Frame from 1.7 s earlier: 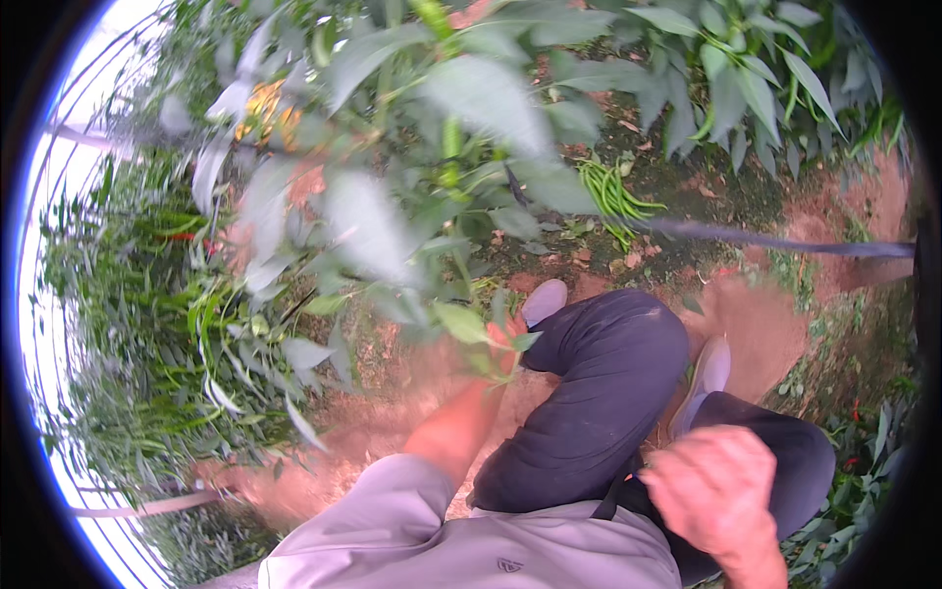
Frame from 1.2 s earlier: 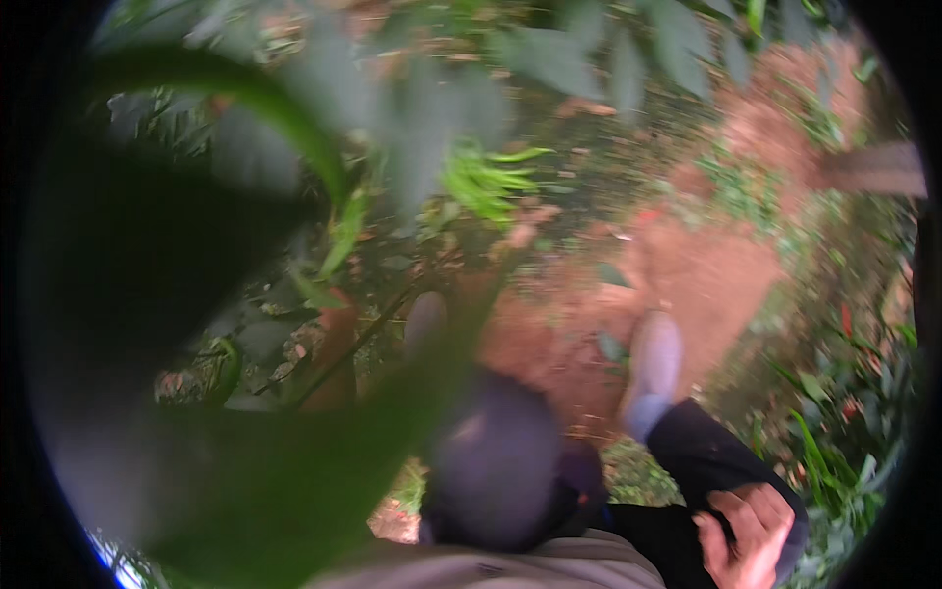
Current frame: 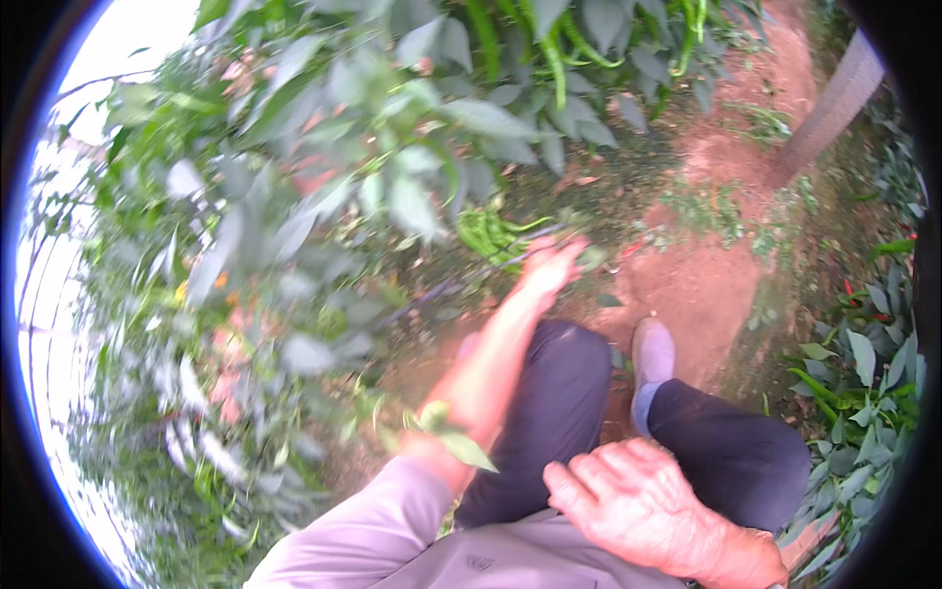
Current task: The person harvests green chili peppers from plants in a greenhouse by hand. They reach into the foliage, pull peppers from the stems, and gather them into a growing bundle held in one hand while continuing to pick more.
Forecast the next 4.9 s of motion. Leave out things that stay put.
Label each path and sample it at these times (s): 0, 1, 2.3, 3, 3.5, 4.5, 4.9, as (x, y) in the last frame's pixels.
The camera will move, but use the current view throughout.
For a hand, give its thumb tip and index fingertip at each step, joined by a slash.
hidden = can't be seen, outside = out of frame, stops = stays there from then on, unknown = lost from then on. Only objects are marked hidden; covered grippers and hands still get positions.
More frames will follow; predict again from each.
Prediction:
bundle of green chili peppers: hidden hidden hidden hidden (451, 224) (517, 298) (487, 235)
left hand: (580, 243)/(582, 243) (581, 334)/(559, 299) (475, 249)/(452, 236) (435, 296)/(417, 279) (457, 246)/(436, 216) (510, 232)/(524, 236) (498, 246)/(508, 255)
right hand: (571, 503)/(565, 475) (561, 498)/(548, 462) (485, 249)/(489, 243) (472, 155)/(480, 147) (459, 144)/(456, 161) (499, 148)/(475, 144) (495, 149)/(478, 147)

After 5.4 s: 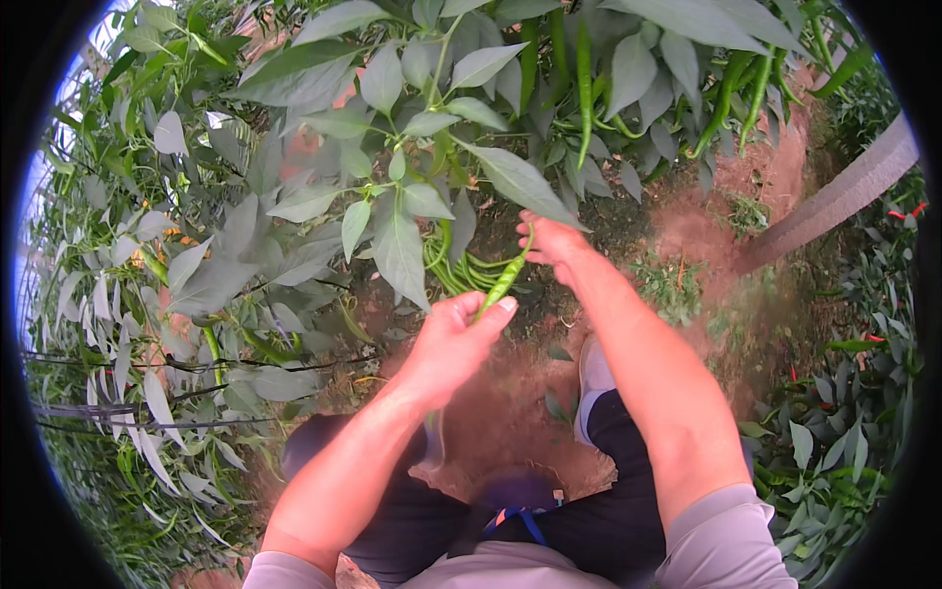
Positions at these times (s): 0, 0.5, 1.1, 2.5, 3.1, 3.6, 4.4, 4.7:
bundle of green chili peppers: (500, 287) (506, 296) (482, 230) (510, 234) (510, 232) (511, 223) (499, 226) (495, 238)
green chili pepper: hidden hidden hidden (601, 188) (618, 203) (634, 212) (639, 208) (640, 240)
left hand: (511, 302)/(506, 327) (514, 312)/(504, 333) (522, 226)/(507, 233) (533, 244)/(529, 253) (530, 242)/(528, 254) (528, 237)/(529, 249) (517, 224)/(524, 240) (515, 217)/(524, 238)
right hand: (524, 212)/(522, 213) (545, 158)/(545, 166) (543, 155)/(524, 162) (578, 142)/(571, 142) (581, 133)/(578, 142) (569, 141)/(572, 141) (664, 132)/(653, 135) (598, 170)/(594, 178)

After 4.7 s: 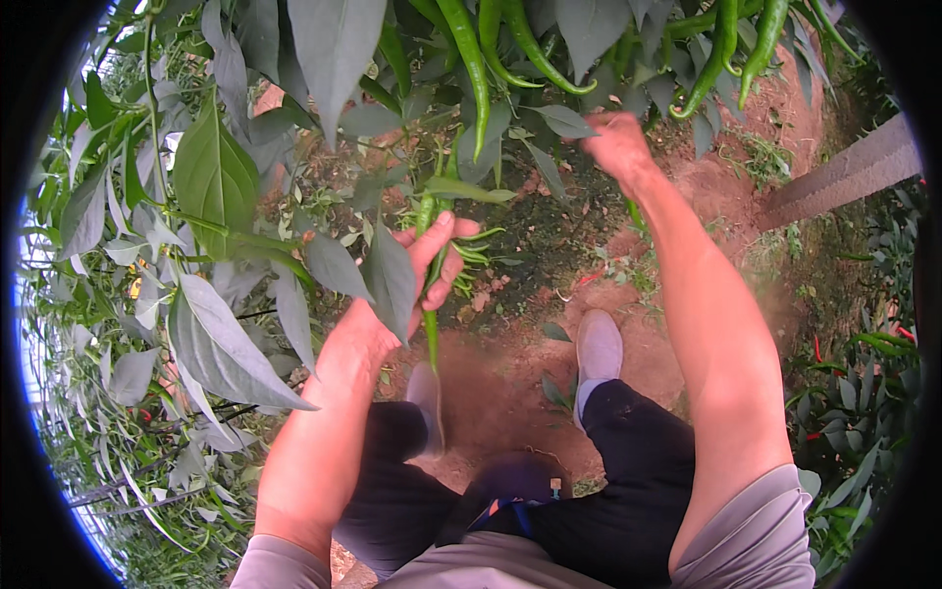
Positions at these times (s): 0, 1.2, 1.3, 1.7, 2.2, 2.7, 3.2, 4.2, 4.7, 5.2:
bundle of green chili peppers: (431, 243) (464, 250) (462, 252) (467, 254) (467, 264) (446, 271) (450, 252) (501, 253) (503, 260) (525, 278)
green chili pepper: (634, 211) (504, 246) (503, 241) (507, 229) (482, 305) hidden hidden hidden hidden hidden
green chili pepper: hidden hidden hidden hidden hidden hidden (542, 223) (636, 169) (624, 224) (590, 224)
left hand: (451, 215)/(473, 234) (479, 270)/(479, 287) (481, 269)/(479, 295) (484, 264)/(485, 295) (487, 262)/(487, 256) (466, 282)/(470, 284) (486, 245)/(476, 254) (530, 262)/(524, 263) (533, 275)/(526, 279) (557, 292)/(548, 294)
right hand: (573, 125)/(571, 135) (483, 133)/(479, 140) (485, 129)/(487, 121) (493, 115)/(483, 125) (464, 154)/(457, 155) (564, 137)/(571, 139) (535, 118)/(534, 125) (586, 88)/(577, 102) (564, 130)/(563, 138) (563, 127)/(543, 135)

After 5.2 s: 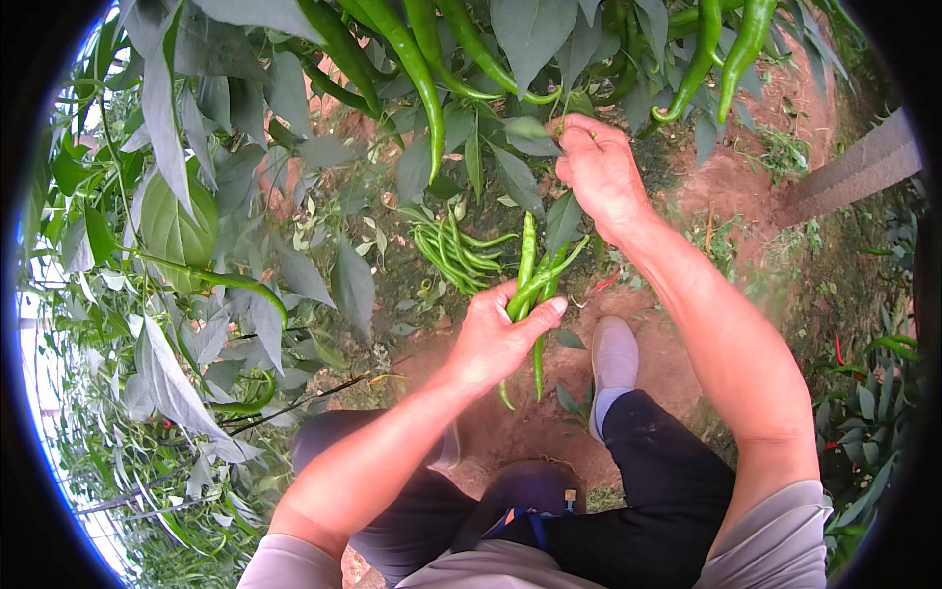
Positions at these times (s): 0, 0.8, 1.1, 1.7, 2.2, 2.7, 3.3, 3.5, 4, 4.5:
bundle of green chili peppers: (530, 292) (500, 298) (466, 309) (494, 306) (493, 304) (506, 294) (633, 157) (644, 174) (642, 112) (639, 108)
green chili pepper: (596, 234) (538, 238) (489, 272) (513, 271) (510, 272) (524, 262) hidden hidden hidden hidden
green chili pepper: hidden hidden hidden (626, 198) (646, 204) (706, 166) (707, 222) (690, 223) (712, 223) (736, 275)
left hand: (562, 306)/(555, 307) (529, 312)/(523, 303) (494, 328)/(493, 319) (519, 328)/(516, 319) (519, 325)/(513, 312) (529, 317)/(523, 312) (674, 197)/(651, 189) (672, 199)/(657, 195) (678, 118)/(670, 109) (669, 110)/(651, 102)
right hand: (562, 131)/(542, 142) (584, 143)/(576, 141) (597, 72)/(599, 70) (588, 69)/(582, 78) (617, 101)/(612, 99) (703, 80)/(688, 87) (728, 113)/(705, 115) (718, 118)/(697, 122) (724, 123)/(699, 133) (722, 120)/(704, 127)

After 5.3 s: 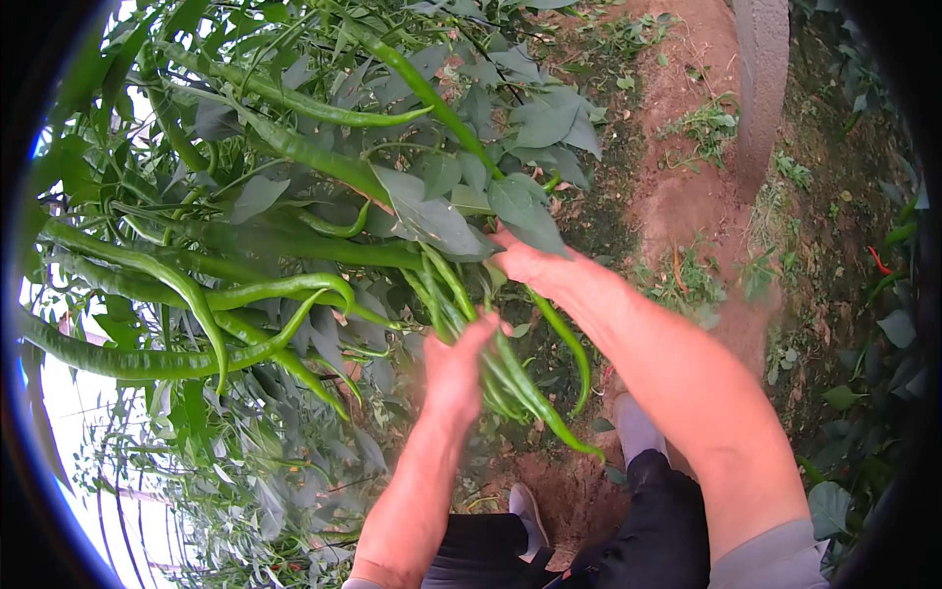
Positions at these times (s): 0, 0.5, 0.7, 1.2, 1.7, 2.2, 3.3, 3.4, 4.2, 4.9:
bundle of green chili peppers: (474, 339) (485, 435) (494, 452) (510, 471) (514, 479) (506, 490) (492, 514) stops
handful of green chili peppers: (567, 336) (608, 279) (623, 230) (594, 193) (604, 174) (613, 192) (650, 169) (651, 169) (580, 238) (599, 215)
left hand: (496, 323)/(491, 317) (518, 449)/(514, 443) (519, 470)/(513, 468) (533, 487)/(526, 486) (538, 496)/(532, 491) (528, 506)/(522, 504) (515, 528)/(511, 528) stops
right hand: (465, 250)/(472, 233) (559, 167)/(564, 181) (553, 140)/(561, 133) (513, 122)/(511, 122) (510, 92)/(509, 96) (507, 102)/(516, 107) (599, 15)/(594, 29) (602, 15)/(597, 30) (493, 116)/(493, 121) (486, 101)/(497, 115)

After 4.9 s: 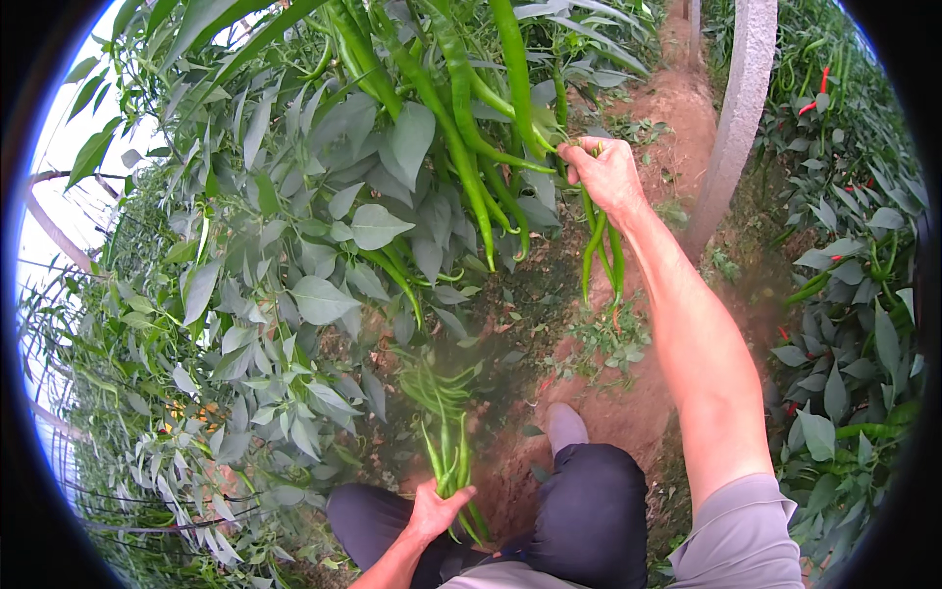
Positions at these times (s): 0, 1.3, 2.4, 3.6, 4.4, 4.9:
bundle of green chili peppers: (449, 471) (458, 470) (460, 463) (431, 467) (425, 468) (436, 482)
handful of green chili peppers: (601, 236) (624, 160) (610, 147) (672, 189) (508, 481) (474, 478)
left hand: (473, 491)/(466, 490) (476, 488)/(470, 490) (477, 481)/(469, 481) (453, 481)/(452, 477) (442, 466)/(443, 454) (456, 487)/(463, 460)
right hand: (563, 152)/(561, 162) (599, 60)/(591, 74) (540, 32)/(538, 54) (587, 63)/(594, 56) (427, 442)/(442, 442) (412, 418)/(421, 428)

